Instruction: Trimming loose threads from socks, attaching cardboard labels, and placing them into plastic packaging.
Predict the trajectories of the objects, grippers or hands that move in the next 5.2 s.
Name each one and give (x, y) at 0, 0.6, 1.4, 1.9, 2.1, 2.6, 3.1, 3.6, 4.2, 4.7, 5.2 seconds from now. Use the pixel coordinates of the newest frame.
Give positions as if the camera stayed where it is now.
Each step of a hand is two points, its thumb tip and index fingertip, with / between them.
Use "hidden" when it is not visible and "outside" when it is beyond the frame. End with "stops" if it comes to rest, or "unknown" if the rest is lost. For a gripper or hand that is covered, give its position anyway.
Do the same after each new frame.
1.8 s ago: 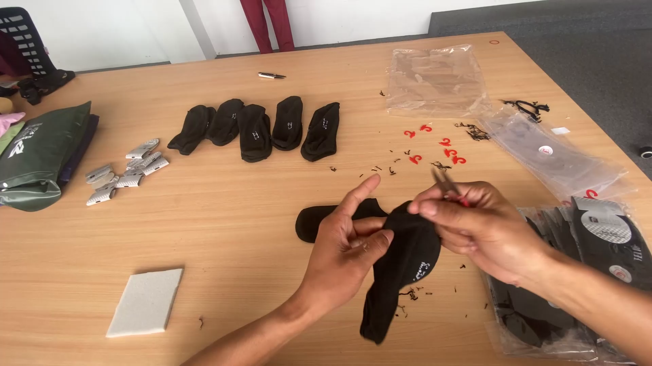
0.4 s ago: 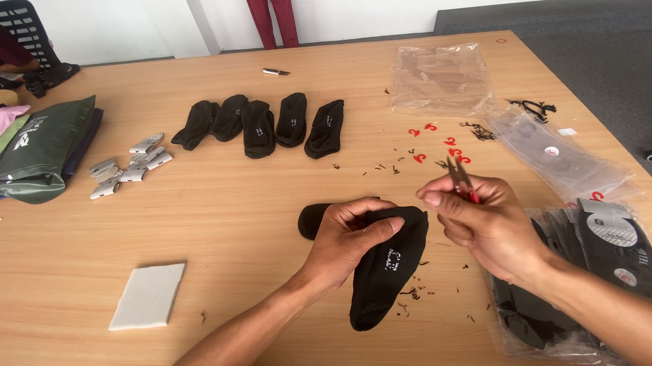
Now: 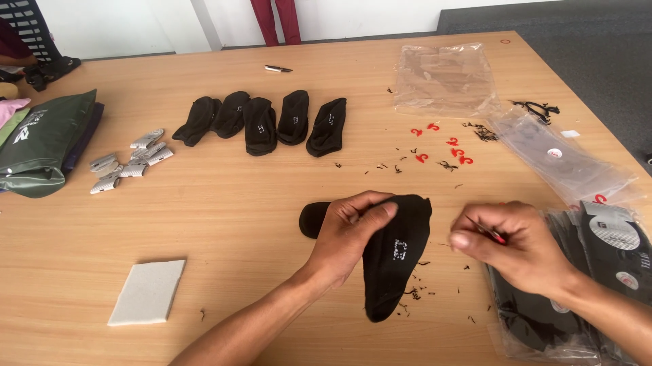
black ankle sock with white print: (395, 254) (413, 210) (400, 225) (389, 227) (396, 220) (404, 222) (406, 250) (402, 235) (403, 264) (407, 268) (393, 226)
red-handled thread snips: (491, 234) (461, 193) (489, 168) (464, 177) (473, 159) (503, 141) (480, 180) (458, 214) (443, 223) (445, 225) (457, 269)
left hand: (395, 209)/(402, 201) (363, 171)/(352, 156) (404, 203)/(398, 208) (399, 201)/(388, 174) (394, 199)/(394, 161) (402, 212)/(391, 156) (413, 224)/(415, 189) (403, 213)/(404, 193) (409, 220)/(419, 221) (411, 226)/(422, 219) (377, 192)/(385, 207)
right hand: (452, 236)/(464, 253) (445, 199)/(464, 235) (428, 194)/(472, 186) (412, 209)/(456, 195) (423, 187)/(462, 178) (456, 151)/(483, 164) (423, 205)/(469, 204) (440, 219)/(453, 213) (430, 229)/(451, 226) (435, 226)/(459, 237) (439, 273)/(450, 281)

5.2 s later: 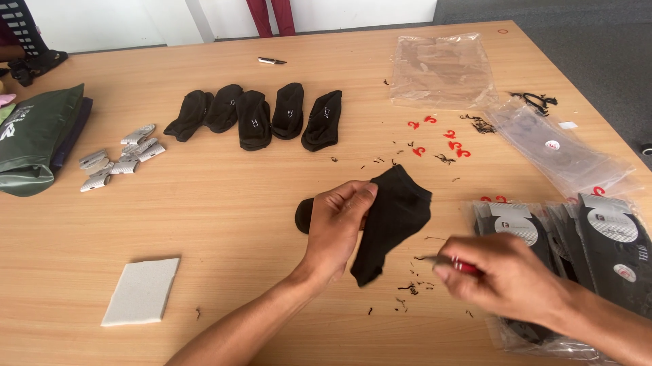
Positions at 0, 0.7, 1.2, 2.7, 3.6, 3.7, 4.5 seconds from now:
black ankle sock with white print: (390, 222) (425, 252) (427, 240) (408, 260) (410, 229) (404, 224) (391, 236)
red-handled thread snips: (455, 264) (462, 229) (463, 216) (452, 207) (487, 198) (491, 192) (470, 182)
left hand: (373, 187)/(382, 203) (413, 231)/(400, 192) (416, 213)/(406, 177) (404, 227)/(404, 198) (423, 258)/(406, 202) (414, 240)/(396, 201) (377, 192)/(381, 220)
right hand: (438, 269)/(449, 277) (441, 233)/(446, 227) (445, 225)/(469, 204) (424, 208)/(422, 224) (430, 216)/(475, 219) (435, 211)/(476, 213) (427, 205)/(459, 203)

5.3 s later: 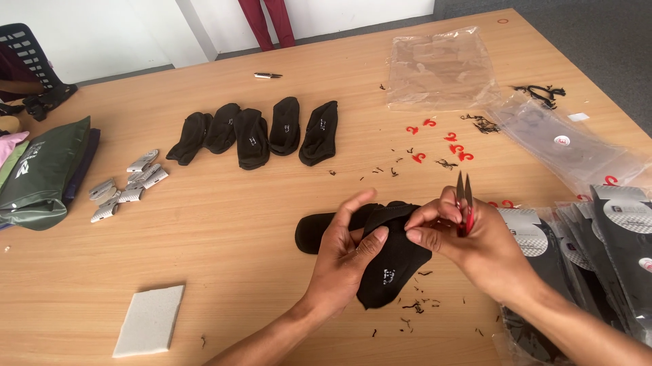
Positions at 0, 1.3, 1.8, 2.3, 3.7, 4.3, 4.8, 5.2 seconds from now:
black ankle sock with white print: (391, 256) (378, 274) (378, 280) (383, 276) (383, 269) (387, 278) (389, 274) (398, 277)
red-handled thread snips: (465, 203) (435, 235) (433, 237) (451, 221) (447, 242) (437, 249) (438, 246) (445, 240)
left hand: (385, 231)/(377, 194) (391, 239)/(388, 209) (391, 238)/(399, 232) (381, 227)/(400, 228) (389, 242)/(387, 215) (399, 253)/(400, 224) (398, 254)/(393, 218) (403, 264)/(395, 216)
right hand: (409, 234)/(453, 227) (417, 243)/(455, 249) (414, 246)/(449, 251) (432, 228)/(463, 241) (432, 248)/(475, 255) (425, 257)/(462, 256) (426, 255)/(466, 255) (413, 253)/(410, 240)

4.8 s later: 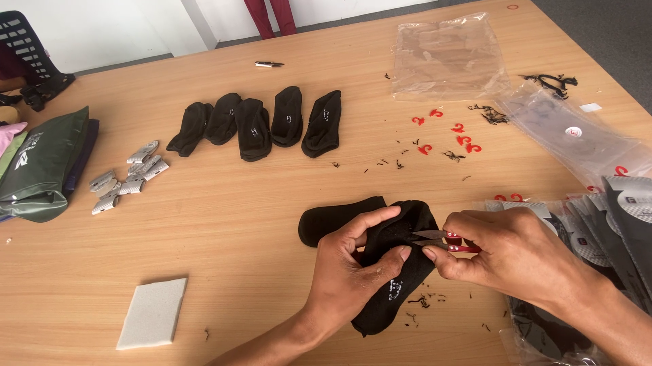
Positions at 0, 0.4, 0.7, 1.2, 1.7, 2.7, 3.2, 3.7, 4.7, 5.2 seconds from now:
black ankle sock with white print: (396, 269) (405, 272) (399, 270) (379, 245) (389, 267) (380, 253) (386, 263) (382, 259) (345, 205) (338, 190)
red-handled thread snips: (446, 241) (454, 234) (489, 199) (491, 251) (450, 236) (484, 232) (440, 231) (456, 218) (440, 219) (438, 220)
left hand: (405, 249)/(400, 212) (411, 259)/(403, 209) (406, 250)/(399, 209) (364, 206)/(375, 191) (379, 219)/(383, 201) (392, 232)/(382, 196) (396, 238)/(388, 197) (395, 237)/(383, 193) (333, 184)/(322, 167) (291, 166)/(326, 185)
right hand: (434, 250)/(476, 250) (420, 248)/(417, 234) (456, 216)/(445, 216) (463, 272)/(465, 284) (420, 243)/(416, 221) (449, 247)/(427, 231) (422, 241)/(454, 243) (435, 226)/(458, 235) (457, 232)/(451, 224) (455, 231)/(448, 217)

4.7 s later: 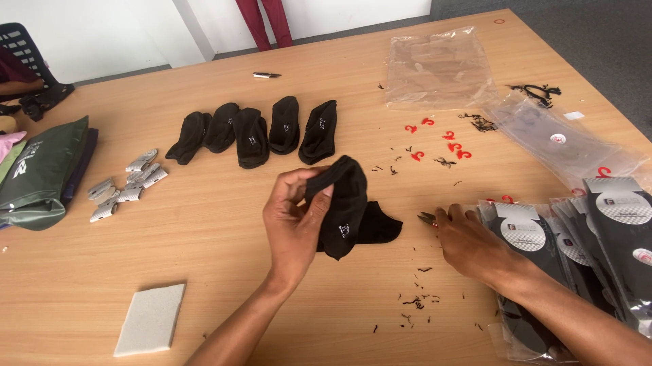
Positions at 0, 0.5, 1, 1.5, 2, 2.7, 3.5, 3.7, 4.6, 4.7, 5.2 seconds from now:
black ankle sock with white print: (341, 206) (334, 192) (335, 195) (354, 200) (383, 215) (408, 230) (375, 238) (351, 229) (353, 230) (356, 229) (383, 234)
red-handled thread snips: (433, 222) (431, 225) (429, 227) (446, 242) stops
round white sticker with red logo: hidden hidden hidden hidden hidden (401, 218) (427, 243) (475, 151) (536, 139) stops
left hand: (330, 187)/(318, 171) (289, 170)/(323, 188) (326, 187)/(328, 194) (334, 216)/(339, 188) (370, 242)/(386, 206) (367, 232)/(370, 197) (355, 238)/(355, 198) (332, 228)/(330, 190) (334, 229)/(332, 194) (337, 230)/(335, 194) (367, 249)/(363, 203)
right hand: (450, 234)/(444, 227) (448, 233)/(442, 220) (445, 234)/(441, 226) (437, 215)/(439, 198) (401, 219)/(398, 208) (434, 203)/(423, 182) (424, 236)/(420, 239) (487, 154)/(480, 154) (539, 121)/(556, 107) (525, 98)/(537, 91) (390, 231)/(408, 230)

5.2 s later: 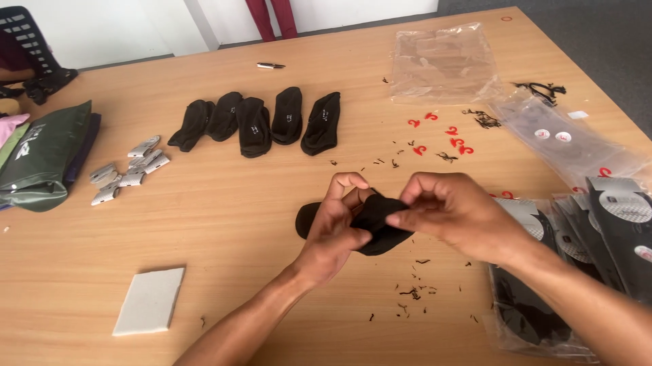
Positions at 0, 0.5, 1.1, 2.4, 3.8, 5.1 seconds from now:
black ankle sock with white print: (382, 224) (392, 214) (395, 218) (409, 207) (387, 226) (455, 204)
left hand: (366, 238)/(364, 192) (365, 206)/(367, 198) (354, 189)/(383, 195) (340, 191)/(363, 198) (357, 204)/(353, 222) (390, 230)/(397, 173)
right hand: (390, 222)/(407, 221) (398, 225)/(400, 217) (420, 207)/(420, 212) (465, 178)/(473, 195) (423, 217)/(426, 223) (496, 175)/(506, 156)

